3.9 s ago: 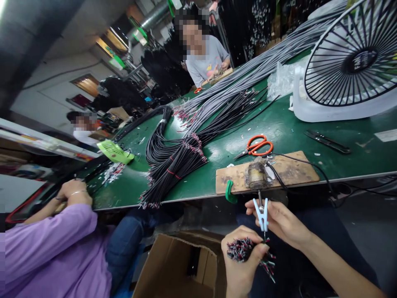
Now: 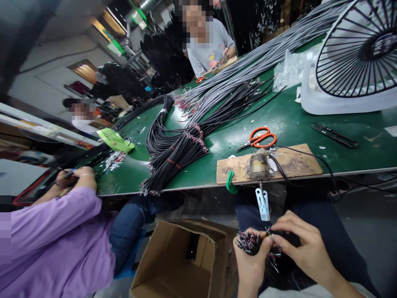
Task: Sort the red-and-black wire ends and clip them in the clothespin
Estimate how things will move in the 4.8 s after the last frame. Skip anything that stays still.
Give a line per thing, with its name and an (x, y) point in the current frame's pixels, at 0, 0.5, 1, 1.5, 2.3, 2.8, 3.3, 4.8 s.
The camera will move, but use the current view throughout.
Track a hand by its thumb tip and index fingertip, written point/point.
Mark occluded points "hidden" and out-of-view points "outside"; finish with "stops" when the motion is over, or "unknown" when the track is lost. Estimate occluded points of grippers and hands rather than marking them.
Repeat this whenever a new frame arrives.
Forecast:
bundle of black cables with red and white wire ends: (251, 243) (250, 244) (249, 244) (250, 245) (246, 238) (240, 242) (242, 233) (250, 242)
left hand: (269, 235)/(259, 236) (270, 237)/(265, 239) (270, 238)/(265, 240) (271, 237)/(266, 239) (267, 237)/(266, 240) (265, 232)/(262, 235) (264, 226)/(264, 229) (272, 236)/(269, 240)
right hand: (273, 236)/(271, 235) (274, 231)/(266, 228) (276, 235)/(267, 230) (271, 232)/(266, 228) (270, 230)/(270, 240) (258, 192)/(259, 207) (271, 189)/(258, 204) (267, 227)/(270, 238)

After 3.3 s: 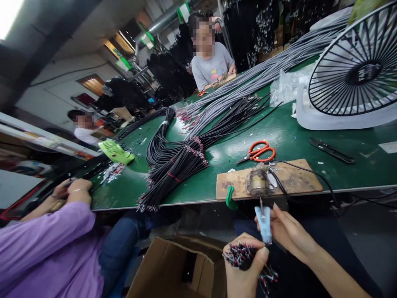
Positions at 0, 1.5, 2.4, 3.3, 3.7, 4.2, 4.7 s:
bundle of black cables with red and white wire ends: (243, 256) (251, 267) (247, 265) (244, 255) (252, 262) (250, 268) (254, 266)
left hand: (266, 248)/(266, 251) (275, 259)/(272, 264) (269, 255)/(267, 258) (267, 246)/(264, 250) (271, 257)/(268, 267) (268, 259)/(262, 262) (273, 263)/(269, 263)
right hand: (272, 206)/(259, 223) (269, 248)/(273, 262) (276, 252)/(274, 256) (272, 207)/(258, 220) (273, 234)/(274, 243) (273, 244)/(273, 252) (275, 249)/(273, 258)

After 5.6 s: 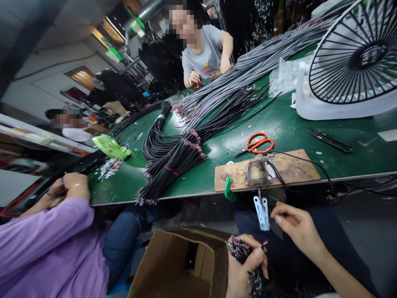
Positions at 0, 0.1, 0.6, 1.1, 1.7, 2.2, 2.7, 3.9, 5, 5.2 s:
bundle of black cables with red and white wire ends: (242, 251) (241, 253) (244, 243) (244, 249) (247, 247) (247, 248) (247, 256) (249, 252) (243, 253) (244, 254)
left hand: (260, 248)/(260, 250) (260, 250)/(258, 249) (266, 234)/(264, 238) (266, 240)/(265, 245) (259, 247)/(253, 244) (264, 250)/(255, 247) (269, 254)/(259, 254) (268, 245)/(254, 245) (269, 252)/(262, 254) (266, 251)/(258, 252)
right hand: (271, 214)/(269, 221) (268, 202)/(266, 214) (261, 200)/(256, 215) (276, 221)/(278, 240) (262, 234)/(258, 234) (264, 248)/(261, 257) (267, 247)/(267, 246) (268, 240)/(266, 243) (273, 244)/(268, 249) (273, 240)/(271, 242)

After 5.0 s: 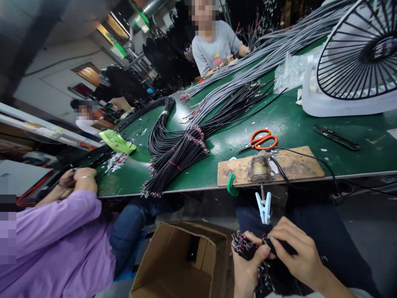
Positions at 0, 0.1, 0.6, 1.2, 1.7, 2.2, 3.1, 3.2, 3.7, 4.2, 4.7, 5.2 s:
bundle of black cables with red and white wire ends: (245, 247) (245, 247) (251, 244) (241, 244) (243, 234) (247, 237) (251, 246) (251, 245) (254, 248) (253, 252) (252, 245) (249, 244)
left hand: (270, 246)/(264, 248) (268, 245)/(259, 246) (273, 247)/(264, 247) (269, 240)/(265, 242) (264, 229)/(262, 230) (267, 235)/(265, 233) (276, 248)/(269, 250) (276, 248)/(269, 250) (277, 244)/(269, 246) (277, 251)/(270, 251) (275, 242)/(269, 247) (274, 241)/(270, 249)
right hand: (274, 239)/(269, 243) (274, 235)/(272, 237) (271, 242)/(272, 251) (270, 197)/(257, 208) (273, 192)/(257, 205) (262, 226)/(264, 230) (274, 231)/(275, 244) (275, 232)/(274, 242) (280, 238)/(277, 244) (274, 236)/(276, 243) (276, 237)/(269, 244) (277, 234)/(271, 238)

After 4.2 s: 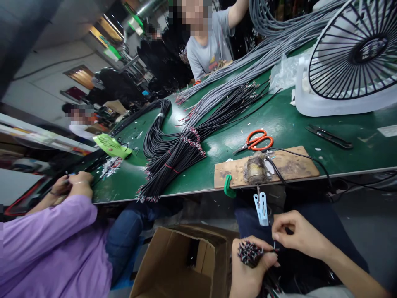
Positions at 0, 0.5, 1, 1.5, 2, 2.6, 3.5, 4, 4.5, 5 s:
bundle of black cables with red and white wire ends: (251, 253) (250, 247) (247, 246) (247, 246) (245, 245) (245, 246) (252, 246) (255, 246) (251, 250) (250, 248)
left hand: (275, 251)/(268, 252) (273, 243)/(267, 247) (271, 242)/(268, 250) (271, 240)/(267, 248) (267, 240)/(265, 248) (269, 247)/(267, 248) unknown
right hand: (272, 237)/(274, 243) (274, 238)/(267, 244) (274, 234)/(268, 239) (271, 236)/(269, 243) (272, 235)/(268, 242) (271, 233)/(273, 243) (271, 191)/(259, 207) (267, 241)/(268, 243) (271, 239)/(266, 241) (274, 237)/(273, 246)

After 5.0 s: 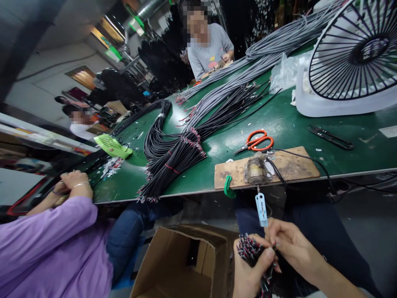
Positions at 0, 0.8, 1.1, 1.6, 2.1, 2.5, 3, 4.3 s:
bundle of black cables with red and white wire ends: (250, 250) (242, 237) (243, 242) (249, 243) (250, 247) (247, 251) (239, 247) (251, 245)
left hand: (272, 249)/(267, 249) (260, 230)/(257, 239) (263, 235)/(260, 245) (270, 243)/(258, 245) (270, 246)/(255, 243) (269, 246)/(265, 246) (259, 234)/(259, 240) (263, 243)/(251, 241)
right hand: (274, 239)/(274, 248) (265, 194)/(254, 211) (268, 206)/(265, 213) (268, 231)/(273, 243) (272, 235)/(267, 241) (268, 233)/(269, 243) (259, 196)/(255, 216) (274, 259)/(274, 271)

